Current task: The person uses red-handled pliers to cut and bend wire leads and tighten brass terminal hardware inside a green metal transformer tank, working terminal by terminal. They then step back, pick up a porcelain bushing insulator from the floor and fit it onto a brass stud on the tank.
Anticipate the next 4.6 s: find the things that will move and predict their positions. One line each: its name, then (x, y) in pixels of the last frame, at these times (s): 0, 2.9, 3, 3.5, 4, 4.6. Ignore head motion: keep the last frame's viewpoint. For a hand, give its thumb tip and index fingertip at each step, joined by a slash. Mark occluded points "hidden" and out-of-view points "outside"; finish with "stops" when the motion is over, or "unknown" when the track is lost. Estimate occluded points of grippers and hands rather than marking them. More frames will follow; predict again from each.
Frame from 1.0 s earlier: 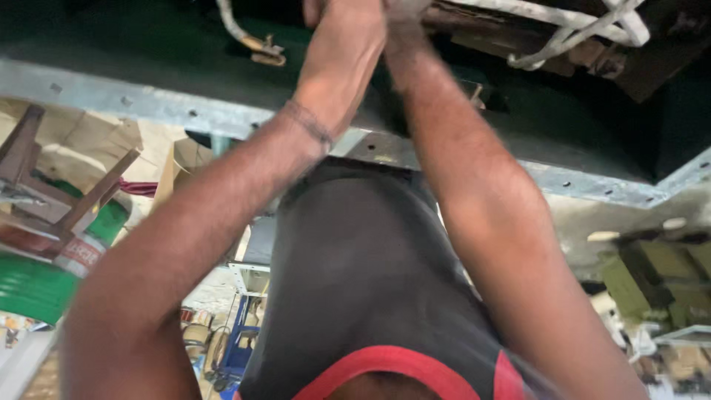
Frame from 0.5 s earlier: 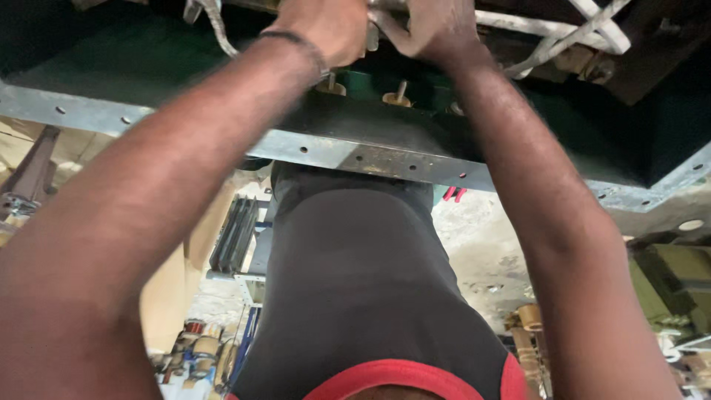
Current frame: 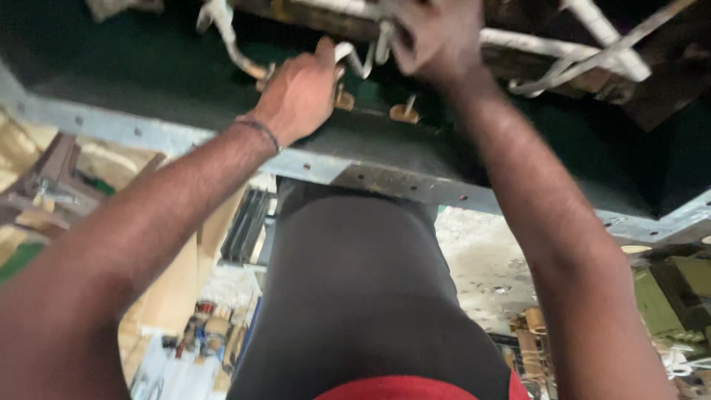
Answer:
bent white-taped wire lead with tan end: (353, 58) (380, 49) (387, 45) (385, 49) (344, 26) (354, 23)
left hand: (332, 72)/(324, 52) (361, 62)/(355, 55) (375, 51)/(367, 43) (382, 49)/(379, 52) (343, 50)/(332, 38) (340, 33)/(336, 34)
right hand: (382, 24)/(379, 1) (408, 42)/(418, 38) (408, 52)/(419, 42) (390, 48)/(392, 35) (340, 37)/(353, 24) (362, 25)/(371, 8)

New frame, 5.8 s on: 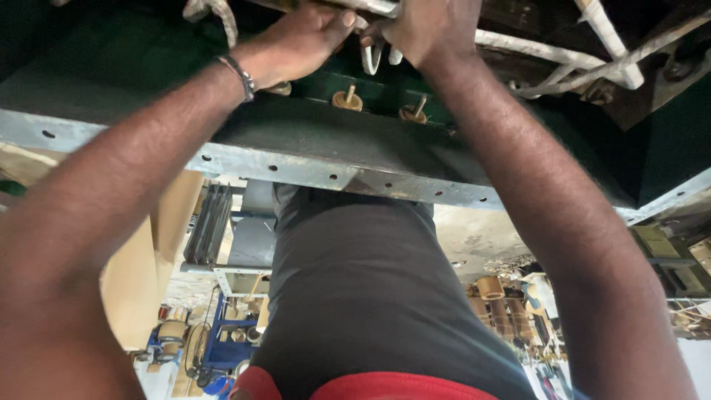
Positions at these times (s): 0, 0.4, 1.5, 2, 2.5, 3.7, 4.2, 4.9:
bent white-taped wire lead with tan end: (367, 36) (334, 33) (320, 43) (321, 36) (324, 20) hidden (398, 43) (394, 50)
left hand: (353, 19)/(350, 42) (315, 35)/(275, 38) (273, 81)/(268, 86) (305, 79)/(284, 70) (247, 61)/(272, 10) (352, 48)/(379, 17) (425, 32)/(418, 32) (401, 47)/(372, 44)

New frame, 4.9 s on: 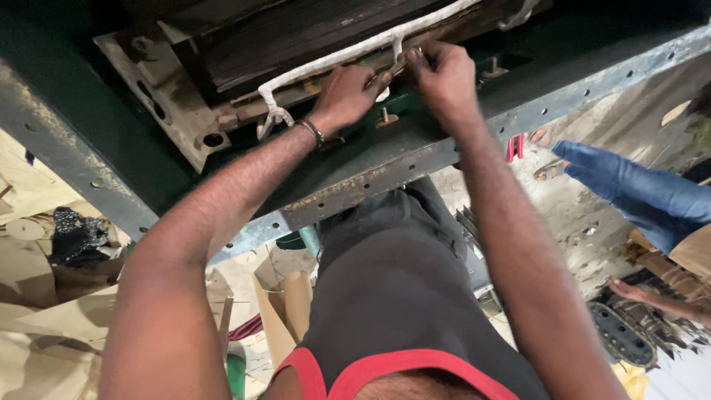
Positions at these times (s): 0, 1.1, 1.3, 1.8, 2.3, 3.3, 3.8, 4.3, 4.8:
bent white-taped wire lead with tan end: (389, 80) (364, 88) (370, 89) (362, 88) (366, 93) (367, 91) (376, 85) (375, 88) (372, 89)
left hand: (393, 74)/(372, 89) (361, 58)/(348, 50) (364, 54)/(342, 36) (371, 56)/(367, 38) (363, 77)/(357, 70) (356, 89)/(349, 102) (366, 90)/(361, 86) (375, 91)/(365, 97) (367, 86)/(360, 92)
right hand: (409, 54)/(414, 59) (390, 61)/(392, 57) (382, 60)/(386, 57) (370, 66)/(378, 57) (372, 76)/(379, 57) (371, 85)/(386, 74) (383, 72)/(403, 71) (381, 82)/(400, 82) (378, 85)/(400, 94)

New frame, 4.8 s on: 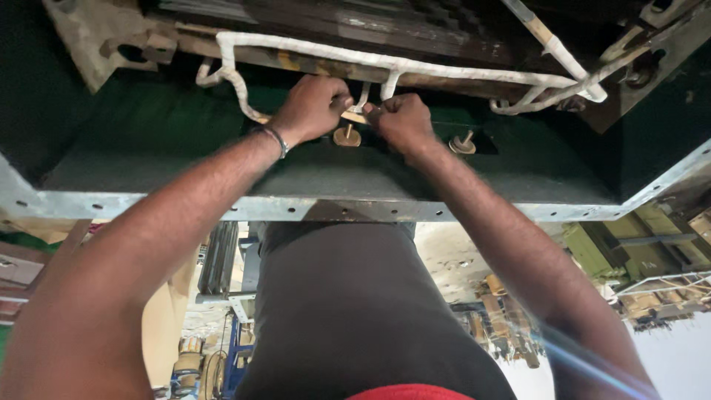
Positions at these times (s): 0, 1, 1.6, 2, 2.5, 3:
bent white-taped wire lead with tan end: (358, 108) (352, 118) (349, 123) stops
left hand: (355, 102)/(345, 102) (341, 125)/(329, 122) (339, 124)/(326, 120) (346, 125)/(327, 117) (341, 124)/(335, 113) (341, 127)/(330, 119)
right hand: (366, 108)/(382, 130) (358, 128)/(364, 137) (355, 127)/(364, 131) (354, 126)/(362, 130) (355, 141)/(362, 131) (359, 144)/(364, 122)

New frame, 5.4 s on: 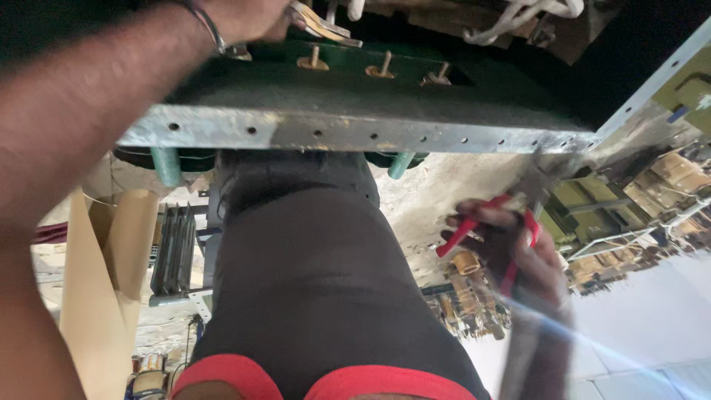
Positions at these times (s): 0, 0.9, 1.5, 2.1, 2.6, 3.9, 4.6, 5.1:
red-handled pliers: (511, 211) (373, 82) (370, 87) (404, 51) (379, 83) (514, 70) (539, 281) (428, 239)
bent white-taped wire lead with tan end: (320, 24) (330, 38) (328, 25) (331, 30) (333, 24) (356, 37) (318, 35) (314, 26)
left hand: (296, 8)/(292, 13) (312, 30)/(315, 18) (304, 20)/(308, 1) (303, 35)/(307, 16) (308, 44)/(318, 23) (313, 41)/(346, 27) (282, 32)/(331, 25) (291, 15)/(304, 12)
right hand: (518, 242)/(484, 219) (364, 61)/(354, 106) (355, 95)/(355, 111) (409, 76)/(426, 74) (378, 92)/(372, 92) (519, 108)/(523, 78) (506, 270)/(507, 282) (408, 243)/(415, 243)

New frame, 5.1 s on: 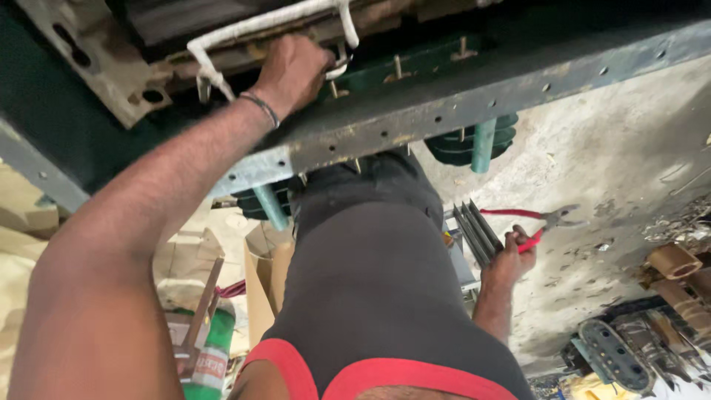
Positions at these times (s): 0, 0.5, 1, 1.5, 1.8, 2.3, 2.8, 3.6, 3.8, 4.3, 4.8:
red-handled pliers: (533, 223) (518, 211) (509, 201) (492, 210) (492, 204) (480, 218) (477, 215) (483, 97) (408, 57) (389, 76) (385, 42)
bent white-taped wire lead with tan end: (337, 69) (329, 67) (332, 70) (340, 61) hidden hidden hidden (338, 90) (338, 90) stops
left hand: (317, 70)/(326, 63) (304, 75)/(316, 60) (319, 68)/(328, 63) (318, 81)/(339, 68) (329, 72)/(344, 57) (327, 88)/(346, 65) (318, 96)/(333, 79) (312, 87)/(308, 94) unknown
right hand: (510, 233)/(518, 232) (497, 223)/(505, 217) (489, 216)/(496, 206) (470, 220)/(481, 212) (471, 219)/(481, 228) (460, 228)/(469, 232) (459, 229)/(468, 233) (503, 119)/(490, 72) (434, 63)/(400, 38) (430, 49)/(378, 52) (426, 50)/(370, 38)

